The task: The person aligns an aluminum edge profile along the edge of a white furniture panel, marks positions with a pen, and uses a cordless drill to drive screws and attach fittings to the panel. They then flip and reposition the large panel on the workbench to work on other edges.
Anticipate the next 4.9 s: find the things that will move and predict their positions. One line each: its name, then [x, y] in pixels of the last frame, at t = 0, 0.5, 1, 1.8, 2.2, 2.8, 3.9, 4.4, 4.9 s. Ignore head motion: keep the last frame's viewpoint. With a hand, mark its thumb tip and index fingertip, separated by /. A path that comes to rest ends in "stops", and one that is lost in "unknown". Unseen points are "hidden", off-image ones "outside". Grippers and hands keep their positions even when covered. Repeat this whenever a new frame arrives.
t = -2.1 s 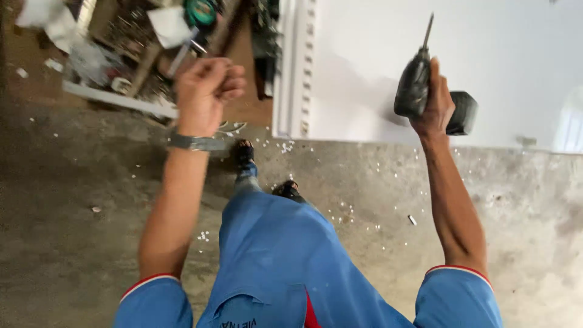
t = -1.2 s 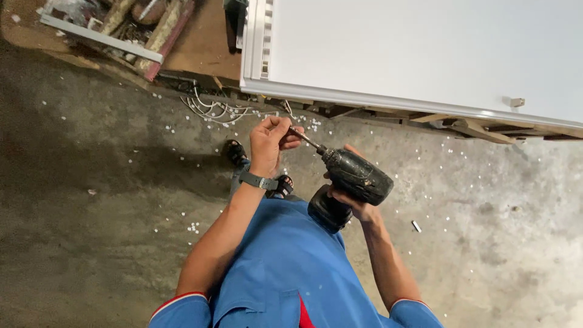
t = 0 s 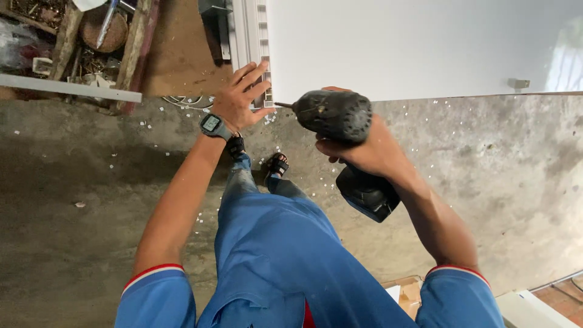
black cordless drill: [346, 135] [327, 121] [318, 111] [303, 108] [299, 103] [298, 104] [295, 106] [278, 96] [215, 66]
left hand: [272, 112]/[269, 85] [272, 113]/[269, 88] [271, 113]/[267, 88] [269, 109]/[266, 81] [267, 109]/[266, 83] [268, 110]/[266, 82] [265, 109]/[264, 79] [264, 109]/[261, 81] [239, 82]/[231, 52]
right hand: [320, 146]/[320, 93] [304, 131]/[306, 115] [306, 125]/[306, 98] [302, 123]/[288, 85] [301, 120]/[285, 79] [299, 121]/[276, 76] [300, 121]/[271, 77] [282, 116]/[259, 66] [219, 88]/[208, 38]

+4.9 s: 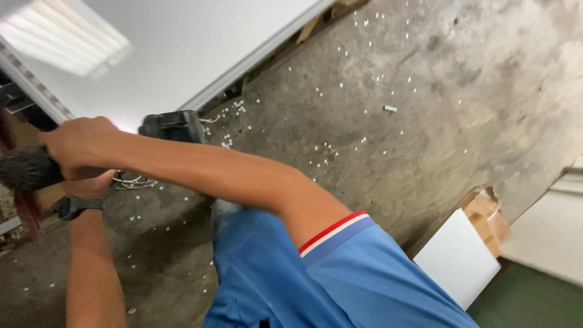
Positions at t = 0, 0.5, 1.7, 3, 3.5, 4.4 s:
black cordless drill: [64, 157] [103, 126] [151, 123] [180, 49] [182, 51] [131, 98]
left hand: [116, 148]/[94, 127] [130, 138]/[128, 128] [171, 154]/[153, 141] outside outside outside/[37, 90]
right hand: [80, 173]/[41, 139] [105, 150]/[66, 118] [163, 143]/[100, 118] [191, 62]/outside [191, 62]/outside [126, 131]/[77, 50]

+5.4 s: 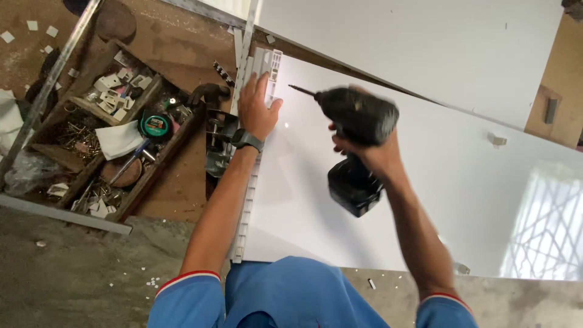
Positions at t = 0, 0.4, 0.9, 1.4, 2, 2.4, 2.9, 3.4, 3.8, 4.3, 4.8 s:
black cordless drill: [357, 132] [332, 81] [322, 74] [315, 72] [314, 79] [311, 83] [309, 85] [308, 83] [317, 74] [322, 57] [318, 65]
left hand: [280, 101]/[264, 72] [281, 103]/[272, 78] [281, 102]/[271, 77] [281, 105]/[272, 82] [281, 107]/[272, 86] [282, 106]/[271, 87] [281, 106]/[271, 88] [281, 104]/[271, 87] [280, 94]/[270, 72] [288, 83]/[275, 58] [285, 84]/[273, 58]
right hand: [333, 140]/[347, 97] [311, 96]/[313, 83] [306, 89]/[311, 73] [308, 86]/[308, 65] [309, 91]/[306, 68] [310, 97]/[305, 66] [310, 98]/[305, 61] [309, 97]/[304, 65] [309, 85]/[307, 67] [311, 79]/[305, 62] [315, 80]/[296, 58]

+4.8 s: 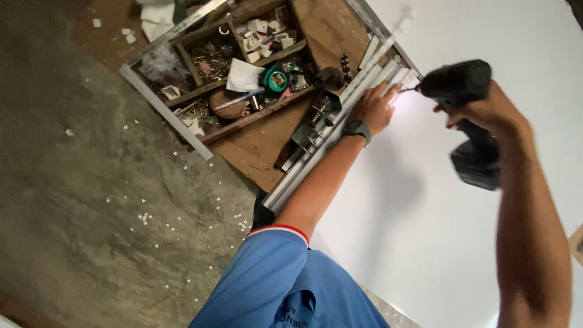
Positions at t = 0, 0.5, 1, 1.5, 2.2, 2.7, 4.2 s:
black cordless drill: [463, 105] [462, 198] [414, 229] [395, 225] [393, 221] [404, 218] [423, 182]
left hand: [393, 107]/[398, 82] [237, 68]/[236, 68] [180, 41]/[175, 45] [179, 54]/[171, 58] [194, 44]/[185, 37] [352, 109]/[355, 111] [361, 128]/[358, 103]
right hand: [453, 114]/[445, 91] [438, 198]/[487, 160] [392, 225]/[444, 205] [376, 221]/[419, 201] [375, 219]/[413, 197] [376, 213]/[420, 187] [404, 179]/[439, 154]

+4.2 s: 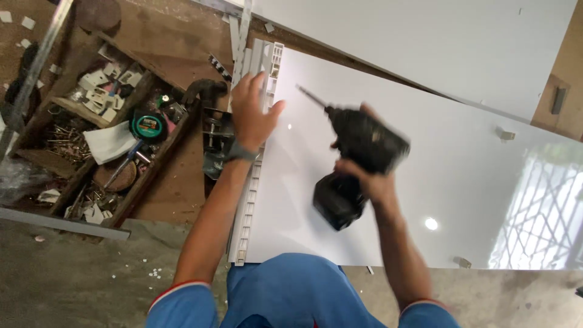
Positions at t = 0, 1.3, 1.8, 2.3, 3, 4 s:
black cordless drill: [360, 155] [358, 51] [360, 49] [343, 42] [334, 54] [329, 34]
left hand: [282, 103]/[262, 77] [236, 58]/[209, 34] [282, 69]/[271, 68] [284, 71]/[272, 69] [280, 76]/[272, 68] [291, 49]/[279, 50]
right hand: [337, 164]/[367, 108] [335, 66]/[333, 41] [341, 70]/[331, 11] [326, 62]/[311, 12] [326, 67]/[308, 21] [329, 51]/[320, 25]

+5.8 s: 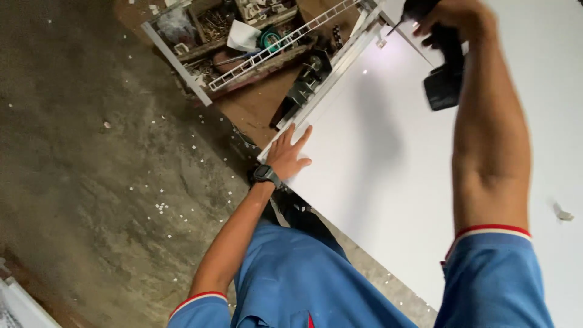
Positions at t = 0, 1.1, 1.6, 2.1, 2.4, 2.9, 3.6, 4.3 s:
black cordless drill: [441, 41] [366, 203] [328, 217] [325, 230] [315, 219] [281, 217] [271, 262] [319, 199]
left hand: [309, 163]/[309, 126] [233, 18]/[229, 21] [230, 6]/[221, 10] [226, 10]/[216, 7] outside [285, 86]/[284, 91] [276, 171]/[273, 174] [301, 153]/[291, 144]
right hand: [422, 15]/[421, 3] [346, 198]/[360, 187] [313, 207]/[335, 197] [311, 221]/[336, 212] [300, 208]/[347, 201] [258, 208]/[308, 192] [251, 256]/[295, 240] [304, 200]/[316, 180]

